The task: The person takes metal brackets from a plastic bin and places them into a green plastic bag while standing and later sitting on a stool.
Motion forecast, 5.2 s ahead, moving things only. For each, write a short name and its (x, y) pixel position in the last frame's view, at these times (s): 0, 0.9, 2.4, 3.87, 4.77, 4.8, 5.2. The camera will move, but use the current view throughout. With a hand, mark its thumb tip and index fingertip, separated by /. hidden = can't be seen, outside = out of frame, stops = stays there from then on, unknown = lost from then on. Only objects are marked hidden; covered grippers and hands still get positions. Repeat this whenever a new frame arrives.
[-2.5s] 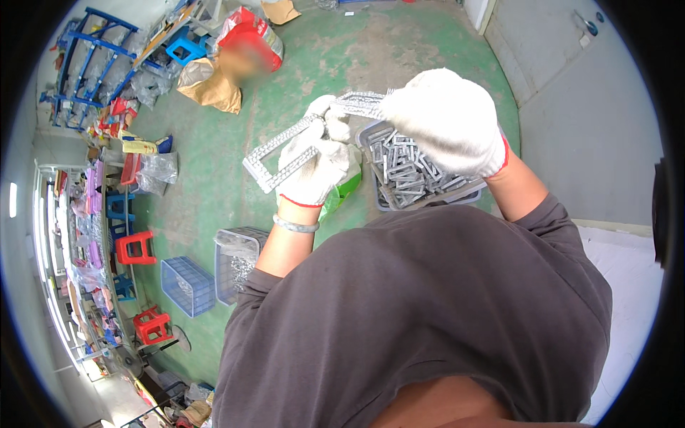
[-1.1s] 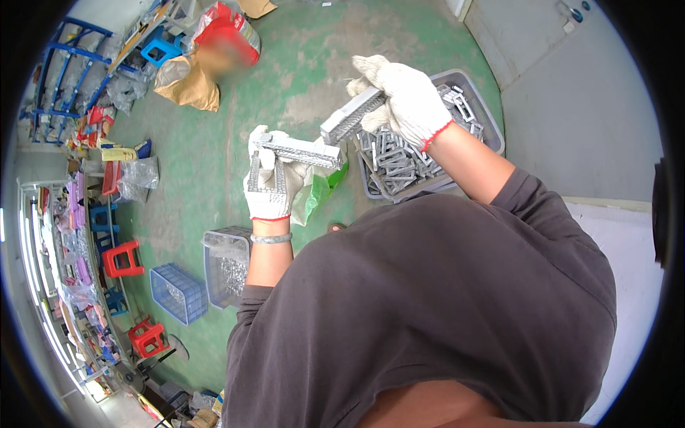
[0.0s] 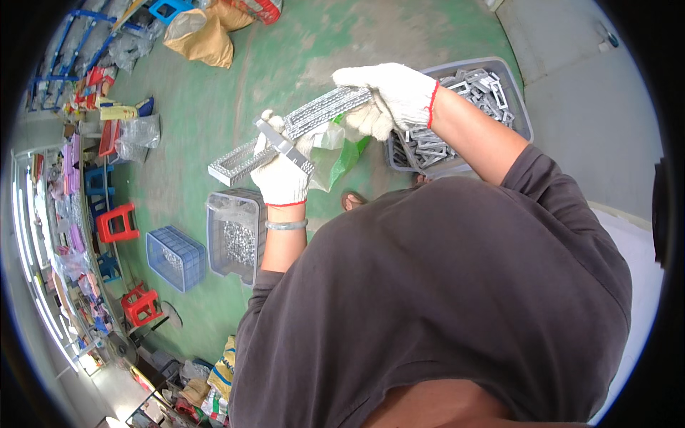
green and white plastic bag: (334, 155) (321, 140) (338, 128) (400, 89) stops
rectangular metal bracket: (244, 159) (306, 174) hidden hidden hidden hidden hidden
rectangular metal bracket: (285, 147) (318, 183) hidden hidden hidden hidden hidden
rectangular metal bracket: hidden hidden hidden (456, 112) (428, 91) (428, 89) (413, 76)
rectangular metal bracket: hidden hidden hidden (462, 123) (471, 107) (472, 106) (461, 96)
left hand: (285, 137)/(277, 119) (312, 189)/(307, 188) (311, 157)/(296, 149) (443, 117)/(437, 106) (421, 98)/(412, 85) (421, 97)/(412, 85) (391, 76)/(411, 87)
right hand: (337, 76)/(356, 99) (330, 154)/(331, 143) (367, 108)/(364, 106) (466, 126)/(469, 108) (478, 104)/(475, 95) (480, 102)/(476, 95) (482, 81)/(465, 90)

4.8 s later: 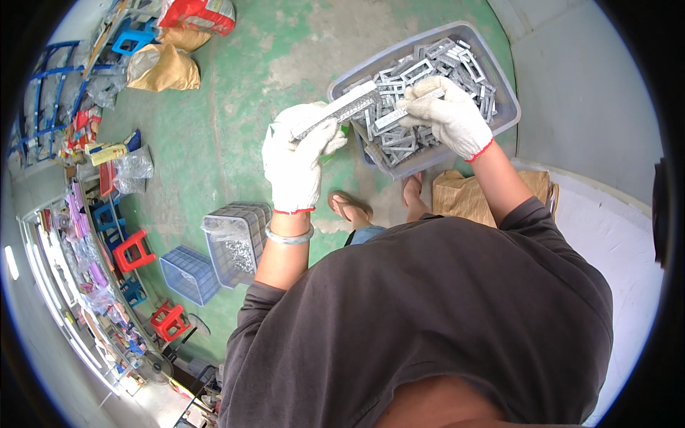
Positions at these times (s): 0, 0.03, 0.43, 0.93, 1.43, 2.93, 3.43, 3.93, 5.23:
rectangular metal bracket: (336, 111) (335, 110) (315, 98) (288, 102) (277, 101) hidden hidden hidden hidden
rectangular metal bracket: (408, 110) (407, 109) (387, 102) (367, 98) (341, 106) hidden hidden hidden hidden
rectangular metal bracket: hidden hidden hidden hidden hidden hidden (367, 137) (343, 142) hidden
left hand: (326, 126)/(316, 109) (325, 125)/(316, 109) (287, 109)/(315, 113) (266, 116)/(298, 106) (253, 114)/(297, 92) (289, 152)/(289, 152) (347, 135)/(354, 129) (337, 153)/(313, 127) (339, 151)/(341, 140)
right hand: (416, 105)/(413, 91) (417, 102)/(413, 91) (413, 74)/(393, 90) (399, 74)/(377, 90) (366, 85)/(352, 104) (402, 130)/(403, 121) (389, 134)/(382, 117) (407, 140)/(403, 133) (405, 147)/(396, 126)

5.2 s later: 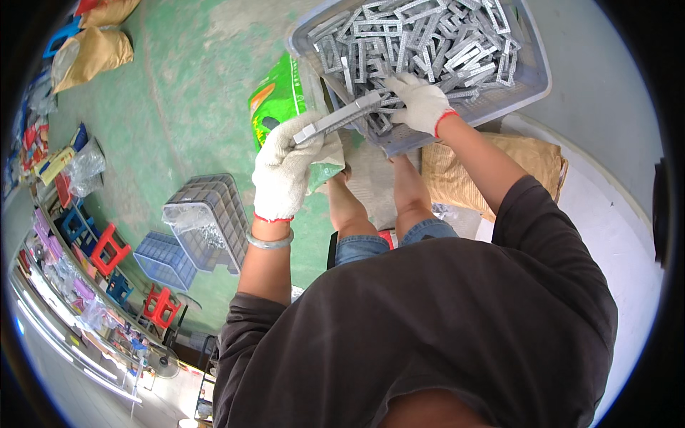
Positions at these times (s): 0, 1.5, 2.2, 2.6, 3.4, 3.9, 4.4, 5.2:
green and white plastic bag: (287, 109) (286, 122) (258, 132) (258, 108) stops
rectangular metal bracket: (339, 117) (301, 180) hidden hidden hidden hidden hidden hidden
rectangular metal bracket: hidden (308, 156) (238, 113) (298, 50) (346, 88) (372, 97) (246, 143) hidden
rectangular metal bracket: hidden hidden hidden hidden hidden hidden (417, 10) (407, 30)
left hand: (312, 139)/(313, 118) (307, 187)/(301, 191) (236, 171)/(237, 181) (222, 126)/(230, 144) (328, 95)/(321, 66) (362, 113)/(311, 58) (223, 141)/(221, 133) (340, 89)/(368, 107)
right hand: (402, 110)/(388, 81) (314, 175)/(320, 161) (244, 131)/(244, 130) (299, 81)/(289, 74) (378, 105)/(370, 56) (415, 95)/(395, 76) (433, 14)/outside (429, 43)/(425, 30)

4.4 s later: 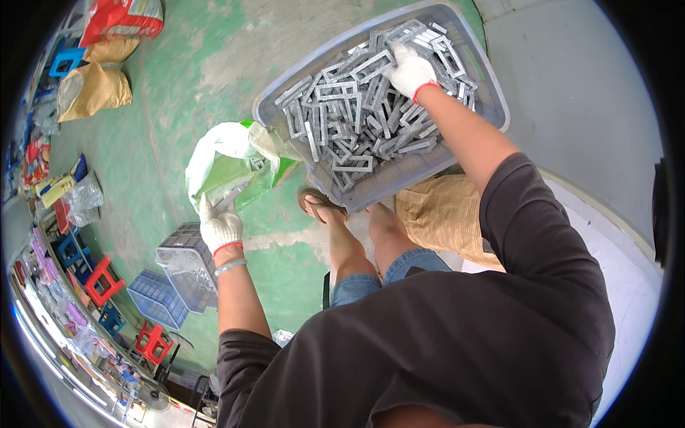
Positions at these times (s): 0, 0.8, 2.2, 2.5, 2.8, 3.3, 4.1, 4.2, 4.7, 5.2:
green and white plastic bag: (238, 166) (238, 166) (238, 166) (238, 166) (238, 166) (237, 141) (215, 150) stops
rectangular metal bracket: (374, 67) (358, 93) hidden hidden hidden hidden hidden hidden hidden hidden
rectangular metal bracket: hidden hidden hidden hidden hidden hidden (320, 151) (318, 154) (311, 169) (252, 164)
left hand: (206, 198)/(205, 190) (296, 158)/(324, 170) (232, 177)/(222, 176) (284, 178)/(278, 172) (290, 181)/(282, 174) (260, 190)/(255, 191) (255, 157)/(307, 169) (257, 159)/(307, 170) (266, 179)/(282, 162) (233, 189)/(225, 169)
right hand: (387, 70)/(392, 48) (378, 103)/(375, 91) (374, 93)/(390, 89) (377, 83)/(395, 80) (384, 82)/(400, 73) (381, 98)/(388, 89) (345, 158)/(333, 132) (344, 164)/(330, 138) (327, 161)/(306, 142) (371, 130)/(376, 103)

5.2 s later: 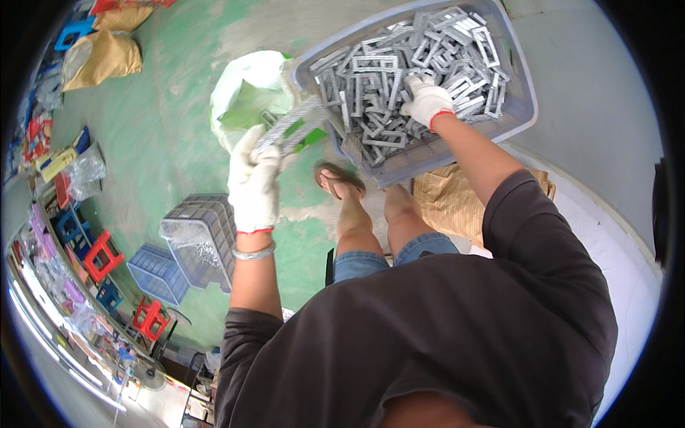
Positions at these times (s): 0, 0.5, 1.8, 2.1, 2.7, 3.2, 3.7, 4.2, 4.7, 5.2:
green and white plastic bag: (259, 98) (259, 98) (259, 98) (259, 98) (259, 98) (259, 98) (259, 98) (259, 98) (284, 89) (280, 142)
rectangular metal bracket: hidden hidden (312, 122) (254, 117) hidden hidden hidden hidden hidden hidden
rectangular metal bracket: hidden hidden hidden hidden (378, 117) (362, 109) (271, 100) hidden hidden hidden
rectangular metal bracket: hidden hidden hidden hidden hidden hidden hidden hidden (405, 104) (380, 106)
left hand: (270, 151)/(258, 130) (283, 130)/(276, 126) (300, 153)/(279, 116) (253, 130)/(239, 119) (324, 111)/(357, 132) (336, 139)/(329, 107) (270, 115)/(256, 104) (286, 118)/(262, 104) (283, 144)/(276, 135) (306, 184)/(284, 156)
right hand: (406, 107)/(412, 82) (419, 106)/(419, 86) (409, 100)/(410, 83) (420, 105)/(419, 90) (408, 113)/(394, 103) (405, 98)/(406, 68) (401, 91)/(407, 75) (426, 103)/(412, 77) (426, 107)/(423, 99) (400, 114)/(391, 106)

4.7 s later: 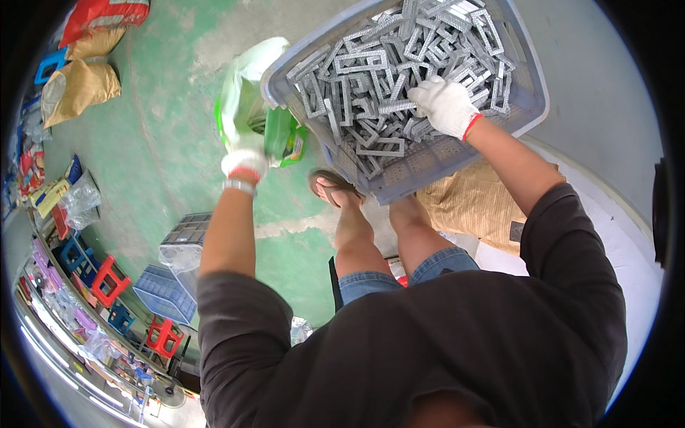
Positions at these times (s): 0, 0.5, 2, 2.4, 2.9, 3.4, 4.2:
green and white plastic bag: (257, 107) (251, 186) (244, 200) stops
rectangular metal bracket: (400, 106) (371, 116) (250, 197) hidden hidden hidden hidden
rectangular metal bracket: hidden hidden hidden (383, 130) (322, 162) (274, 206) hidden
left hand: (269, 162)/(262, 152) (296, 209)/(268, 181) (248, 211)/(233, 192) (297, 164)/(302, 160) (300, 186)/(287, 166) (263, 224)/(254, 214) (251, 209)/(233, 198)
right hand: (424, 108)/(420, 98) (397, 125)/(384, 113) (403, 89)/(404, 82) (414, 120)/(420, 103) (378, 102)/(396, 75) (378, 121)/(388, 105) (356, 111)/(373, 96)

